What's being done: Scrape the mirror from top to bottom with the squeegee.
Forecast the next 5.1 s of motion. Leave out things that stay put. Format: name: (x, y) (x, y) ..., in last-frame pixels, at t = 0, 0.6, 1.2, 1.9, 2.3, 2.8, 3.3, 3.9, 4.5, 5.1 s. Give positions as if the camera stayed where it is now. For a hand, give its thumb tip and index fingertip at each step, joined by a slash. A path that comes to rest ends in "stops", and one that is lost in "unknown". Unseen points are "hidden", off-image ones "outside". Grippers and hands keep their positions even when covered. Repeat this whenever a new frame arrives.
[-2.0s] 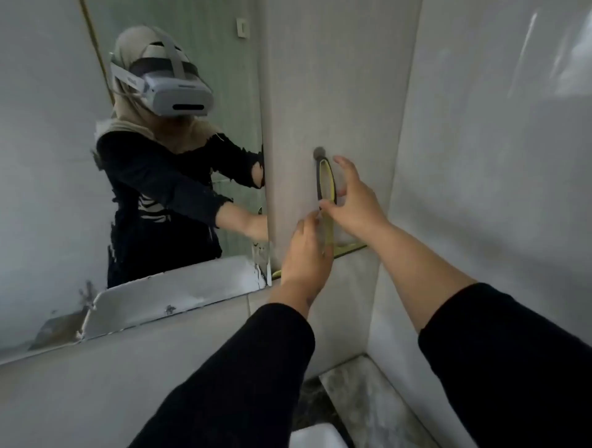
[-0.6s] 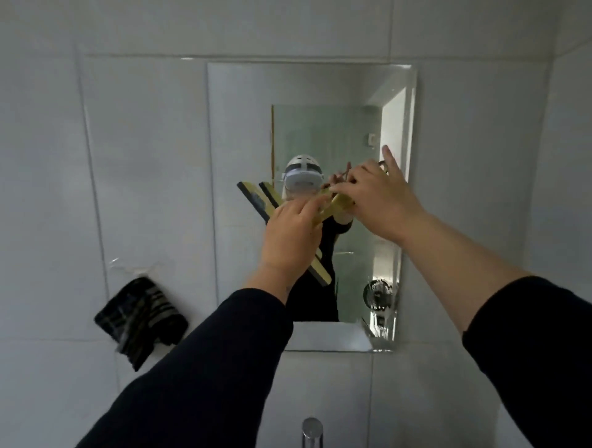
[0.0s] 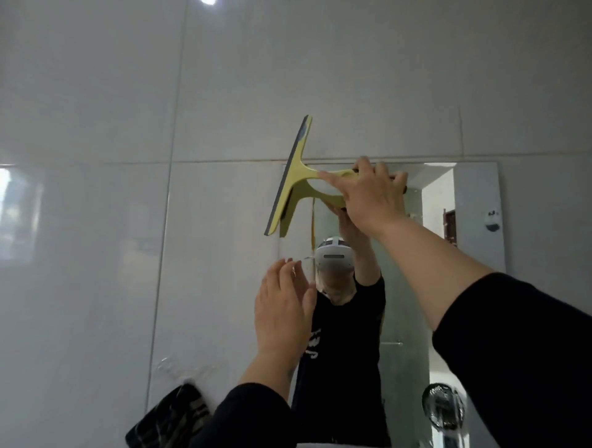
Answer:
yellow squeegee: (310, 173) (325, 174) (420, 181) (455, 208) (377, 226) (345, 232) (391, 245) (450, 269) (364, 296) (347, 309)
left hand: (311, 286)/(292, 259) (346, 289)/(295, 251) (348, 295)/(294, 254) (350, 296)/(295, 254) (334, 312)/(282, 272) (331, 318)/(280, 276) (331, 318)/(280, 277) (329, 320)/(280, 277) (323, 367)/(269, 326) (321, 376)/(269, 329)
right hand: (344, 181)/(319, 161) (358, 177)/(336, 161) (463, 202)/(430, 173) (450, 234)/(459, 203) (366, 250)/(382, 223) (368, 261)/(351, 228) (420, 273)/(396, 243) (457, 302)/(451, 267) (354, 325)/(367, 292) (365, 348)/(350, 310)

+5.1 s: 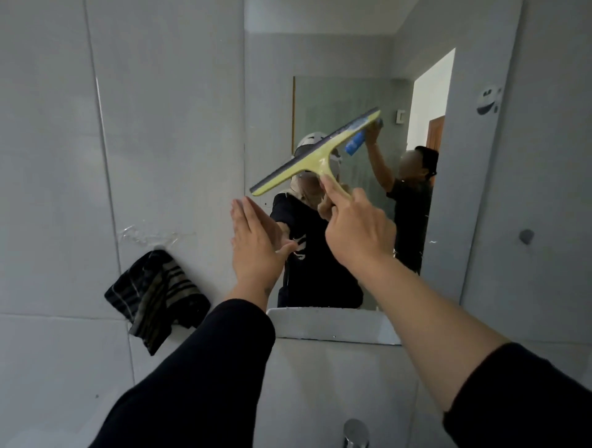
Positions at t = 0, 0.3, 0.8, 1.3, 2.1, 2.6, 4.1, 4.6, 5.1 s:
yellow squeegee: (323, 167) (361, 182) (437, 197) (418, 236) (330, 247) (346, 266) (334, 310) (321, 325) (380, 331)
left hand: (294, 241)/(238, 197) (294, 241)/(239, 199) (338, 266)/(300, 218) (331, 271)/(301, 219) (290, 292)/(245, 254) (313, 302)/(276, 257) (273, 307)/(244, 271) (289, 326)/(264, 289) (329, 341)/(305, 297)
right hand: (339, 205)/(326, 169) (390, 219)/(366, 181) (454, 234)/(443, 196) (401, 268)/(416, 233) (330, 291)/(329, 248) (378, 300)/(354, 261) (324, 348)/(334, 311) (345, 367)/(327, 322) (407, 370)/(385, 328)

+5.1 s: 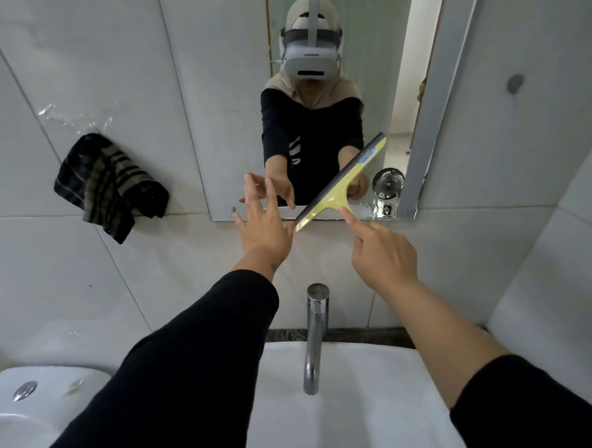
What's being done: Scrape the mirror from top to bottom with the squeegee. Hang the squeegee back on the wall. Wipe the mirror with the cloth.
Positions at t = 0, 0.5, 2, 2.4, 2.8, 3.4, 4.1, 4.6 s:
yellow squeegee: (339, 202) (383, 227) (528, 174) (522, 166) (520, 170) (508, 167) (503, 167) hidden
left hand: (293, 218)/(265, 176) (300, 222)/(267, 178) (457, 209)/(507, 160) (467, 199)/(511, 152) (488, 218)/(502, 166) (468, 216)/(480, 176) (232, 190)/(243, 184) (91, 172)/(73, 144)
right hand: (364, 235)/(345, 198) (384, 260)/(380, 225) (533, 104)/outside (532, 116)/(585, 80) (493, 137)/(525, 88) (495, 159)/(546, 104) (268, 184)/(273, 176) (107, 149)/(95, 131)

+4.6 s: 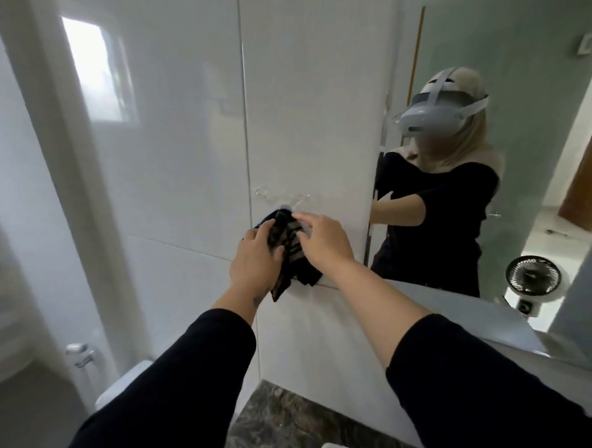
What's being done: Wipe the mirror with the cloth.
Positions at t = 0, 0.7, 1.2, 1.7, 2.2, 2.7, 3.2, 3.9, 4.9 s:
dark striped cloth: (289, 249) (292, 218) (408, 140) outside outside outside outside outside outside
left hand: (280, 244)/(272, 218) (277, 197)/(286, 159) (420, 60)/(423, 14) (423, 29)/outside (451, 31)/outside (460, 29)/outside (463, 31)/outside (420, 87)/(369, 42) (425, 148)/(374, 101)
right hand: (299, 230)/(292, 212) (300, 177)/(294, 156) (450, 40)/outside outside outside outside outside outside (573, 57)/outside

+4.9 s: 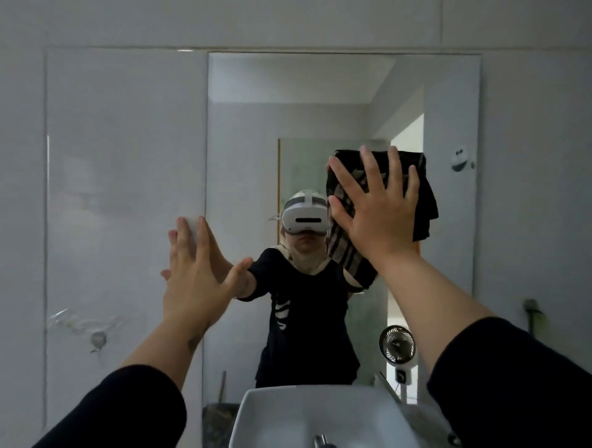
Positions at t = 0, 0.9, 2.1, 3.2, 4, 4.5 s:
dark striped cloth: (379, 211) (388, 253) (303, 293) (362, 357) (262, 401) (377, 432)
left hand: (249, 257)/(196, 215) (251, 259)/(201, 218) (257, 364)/(196, 312) (259, 369)/(202, 314) outside/(194, 411) outside/(194, 413)
right hand: (334, 191)/(339, 156) (349, 228)/(361, 194) (256, 299)/(247, 260) (317, 336)/(329, 301) (220, 423)/(207, 380) outside/(322, 400)

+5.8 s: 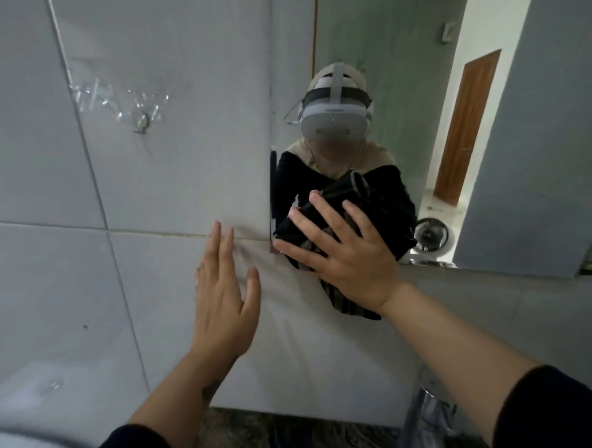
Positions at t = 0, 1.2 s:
dark striped cloth: (347, 242) (155, 167)
left hand: (253, 266)/(228, 223) (78, 109)/(102, 115)
right hand: (306, 243)/(279, 225) (141, 153)/(148, 119)

